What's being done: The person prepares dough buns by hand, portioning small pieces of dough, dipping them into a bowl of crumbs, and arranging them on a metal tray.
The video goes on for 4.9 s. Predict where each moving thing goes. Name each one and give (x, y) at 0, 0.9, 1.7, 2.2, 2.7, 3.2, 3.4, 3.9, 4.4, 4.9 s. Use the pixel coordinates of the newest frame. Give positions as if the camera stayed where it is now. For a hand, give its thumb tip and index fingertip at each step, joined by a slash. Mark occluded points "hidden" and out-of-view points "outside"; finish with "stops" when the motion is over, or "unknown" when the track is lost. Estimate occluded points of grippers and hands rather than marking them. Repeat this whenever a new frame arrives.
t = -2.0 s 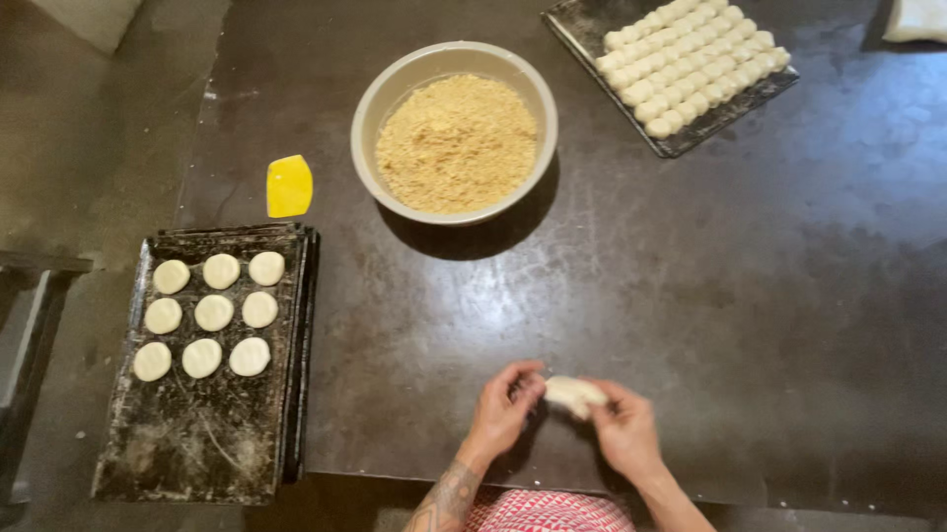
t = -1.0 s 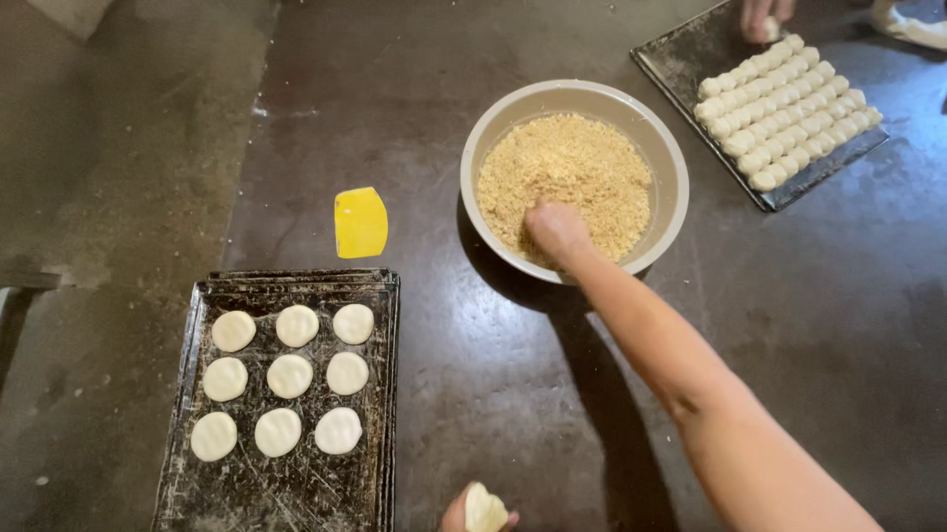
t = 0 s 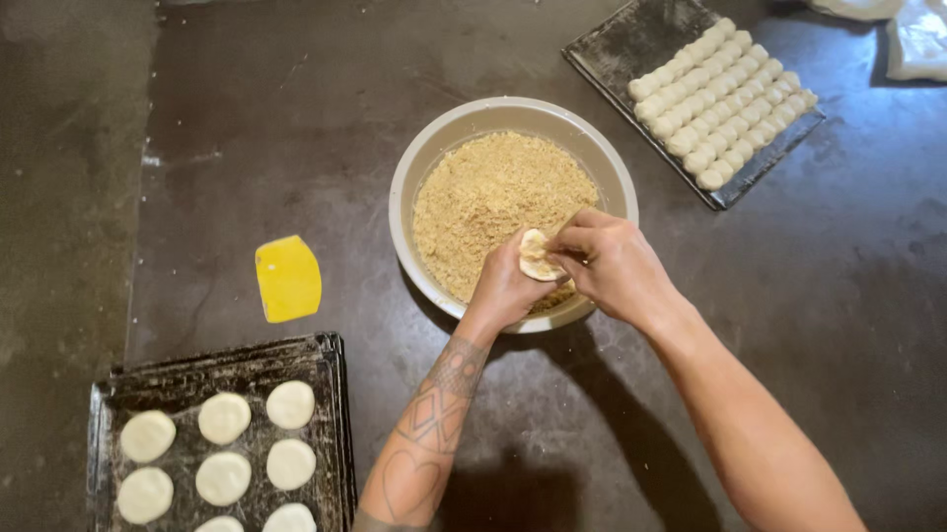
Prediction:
white dough piece: (539, 256) (476, 310) outside outside outside outside outside outside outside hidden
left hand: (565, 269)/(549, 244) (497, 304)/(490, 306) (623, 518)/(597, 469) outside outside outside outside outside outside (635, 427)/(628, 404)
right hand: (552, 261)/(541, 240) (529, 295)/(524, 288) outside/(618, 531) outside (621, 530)/(631, 482) outside/(655, 497) outside/(685, 510) (585, 531)/(578, 507) outside (787, 482)/(785, 458)

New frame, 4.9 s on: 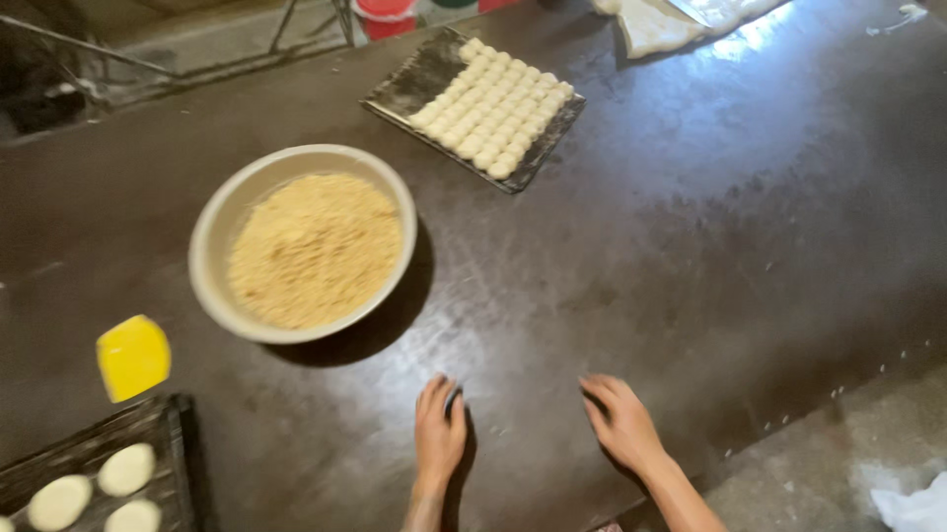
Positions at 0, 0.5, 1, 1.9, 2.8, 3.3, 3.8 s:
white dough piece: hidden hidden hidden (567, 66) (567, 66) (579, 79) (680, 327)
short row of dough pieces: (507, 163) (518, 144) (588, 146) (582, 342) stops
longer row of dough pieces: hidden (553, 90) (553, 90) (542, 100) (619, 300) stops
left hand: (458, 400)/(451, 382) (503, 326)/(483, 306) (503, 326)/(484, 307) (504, 317)/(484, 298) (501, 323)/(482, 303) (498, 325)/(479, 303) (489, 329)/(470, 307)
right hand: (588, 404)/(584, 384) (508, 173)/(514, 133) (593, 172)/(606, 151) (535, 115)/(544, 93) (566, 128)/(561, 88) (582, 95)/(588, 79) (703, 387)/(710, 378)

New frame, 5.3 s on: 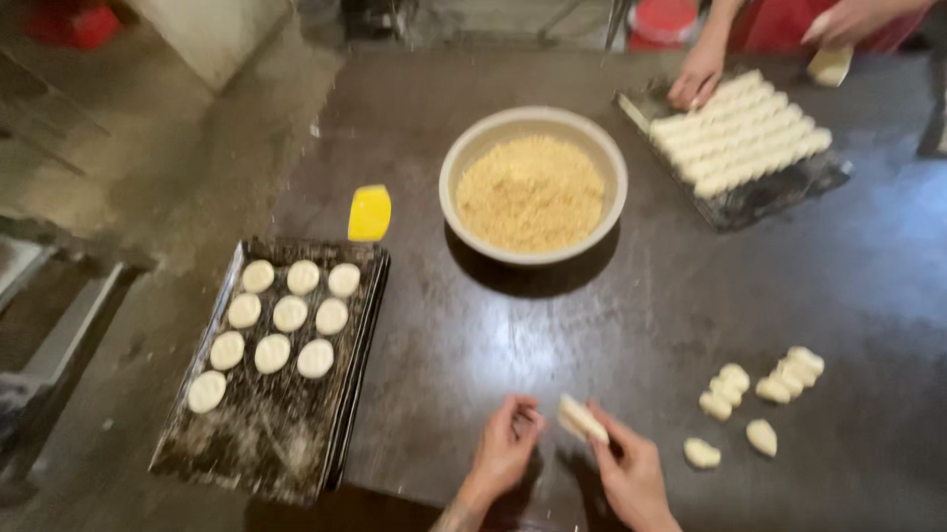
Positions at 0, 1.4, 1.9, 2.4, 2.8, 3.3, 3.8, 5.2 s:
white dough piece: (582, 420) (479, 246) (533, 186) (475, 214) (474, 323) (517, 442) (559, 472) (270, 397)
left hand: (547, 422)/(540, 414) (489, 254)/(483, 232) (543, 197)/(540, 180) (488, 204)/(486, 194) (479, 313)/(488, 291) (521, 414)/(533, 440) (548, 471)/(550, 469) (257, 405)/(257, 387)
right hand: (592, 440)/(587, 407) (543, 175)/(542, 189) (530, 183)/(528, 175) (532, 199)/(530, 190) (492, 319)/(497, 312) (522, 465)/(526, 426) (564, 480)/(560, 470) (549, 437)/(553, 419)

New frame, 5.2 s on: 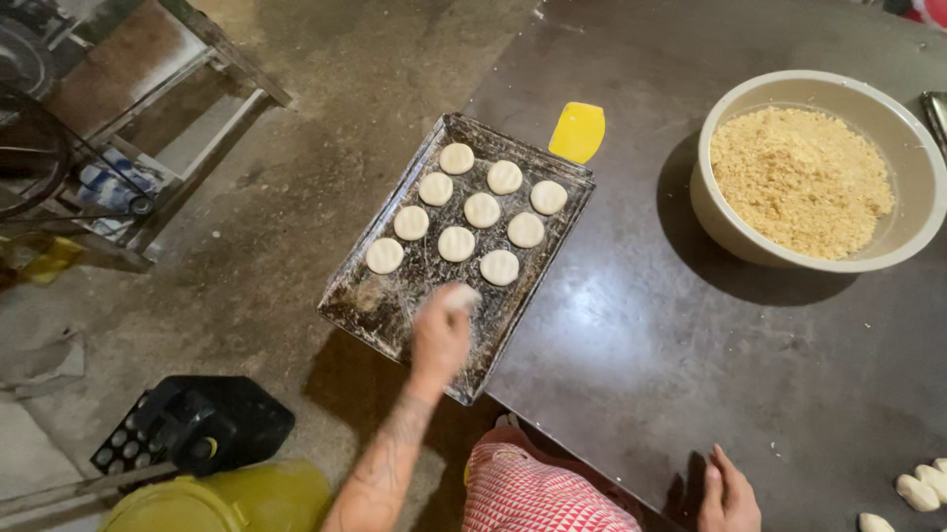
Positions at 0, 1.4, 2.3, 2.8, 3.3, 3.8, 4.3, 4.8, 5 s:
beige bowl of crumbs: (821, 170) (793, 259) (784, 261) stops
white dough piece: (460, 299) (419, 264) stops
white dough piece: (874, 523) (874, 523) (758, 486) (759, 516) (738, 397) (589, 376) (657, 328) (816, 265) (802, 263)
left hand: (465, 306)/(466, 287) (657, 338)/(637, 294) (805, 515)/(804, 481) outside/(824, 530) (790, 408)/(780, 405) (640, 383)/(616, 363) (710, 331)/(697, 312) (863, 258)/(868, 237) (858, 262)/(860, 238)
right hand: (718, 463)/(725, 446) (713, 339)/(753, 298) (818, 519)/(810, 506) outside/(798, 521) (808, 475)/(815, 424) (796, 252)/(793, 218) (826, 261)/(827, 255) (856, 243)/(858, 232) (866, 239)/(865, 223)

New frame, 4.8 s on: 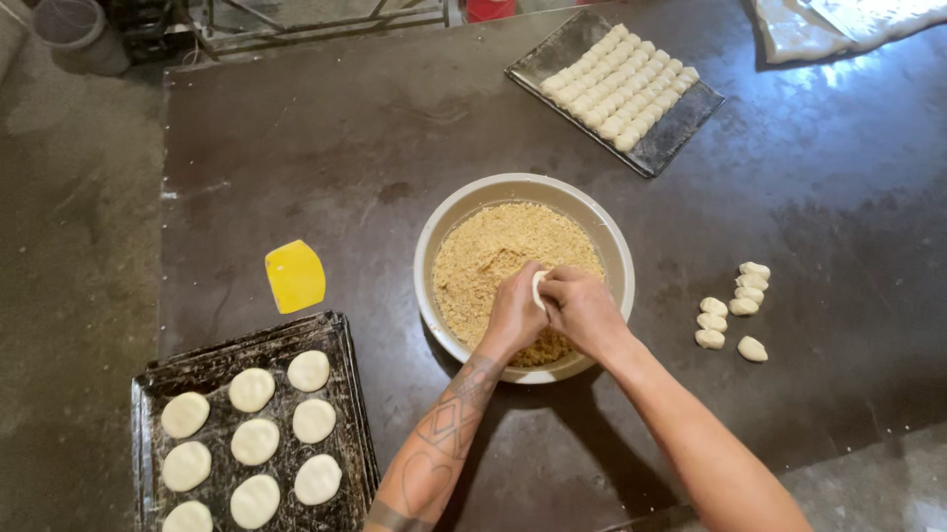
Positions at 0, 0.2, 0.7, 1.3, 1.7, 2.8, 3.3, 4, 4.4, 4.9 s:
white dough piece: (539, 288) (527, 294) (497, 293) (435, 347) (505, 306) (607, 464) (697, 480) (689, 505) outside outside
left hand: (554, 292)/(544, 276) (553, 305)/(541, 284) (517, 305)/(506, 284) (465, 343)/(445, 333) (514, 304)/(512, 290) (611, 439)/(627, 450) (688, 483)/(689, 480) (655, 496)/(646, 475) outside/(686, 518) outside
right hand: (540, 297)/(534, 286) (541, 297)/(532, 283) (534, 297)/(516, 261) (540, 265)/(539, 262) (510, 324)/(504, 315) (644, 502)/(634, 460) (711, 491)/(704, 482) (653, 456)/(650, 414) (706, 458)/(699, 430) (613, 485)/(604, 458)

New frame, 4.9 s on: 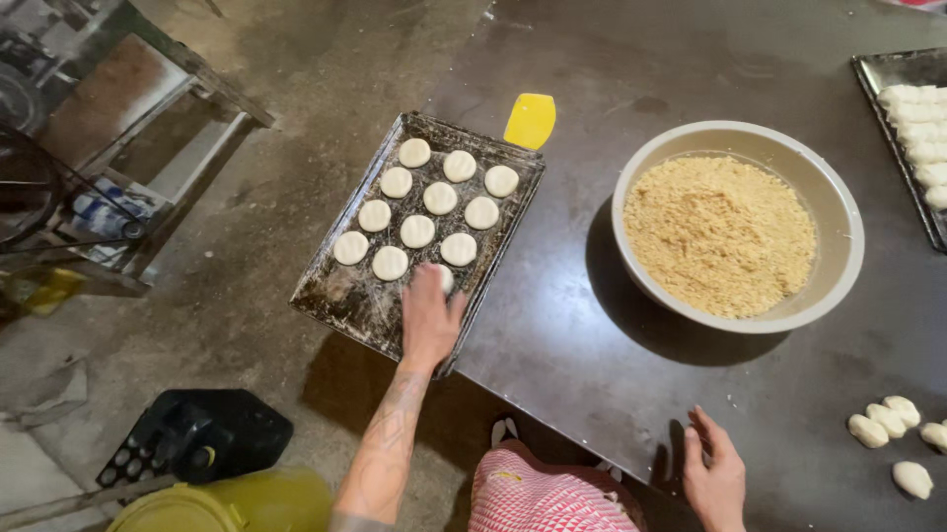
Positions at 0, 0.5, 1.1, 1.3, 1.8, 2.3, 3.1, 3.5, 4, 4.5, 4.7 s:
white dough piece: (911, 479) (911, 479) (911, 479) (922, 455) (775, 482) (747, 431) (573, 372) (674, 269) (747, 222) (727, 222) (706, 214)
left hand: (462, 295)/(435, 267) (472, 304)/(447, 275) (479, 312)/(476, 302) (622, 383)/(624, 376) (829, 499)/(825, 487) (736, 421)/(722, 412) (624, 374)/(604, 358) (721, 257)/(709, 246) (775, 210)/(780, 189) (760, 206)/(770, 185) (748, 194)/(742, 176)
right hand: (691, 433)/(699, 412) (638, 429)/(641, 414) (831, 492)/(848, 480) outside (830, 508)/(856, 483) (797, 460)/(792, 427) (770, 254)/(769, 251) (791, 219)/(780, 227) (767, 185)/(767, 179) (760, 194)/(760, 189) (767, 234)/(785, 217)

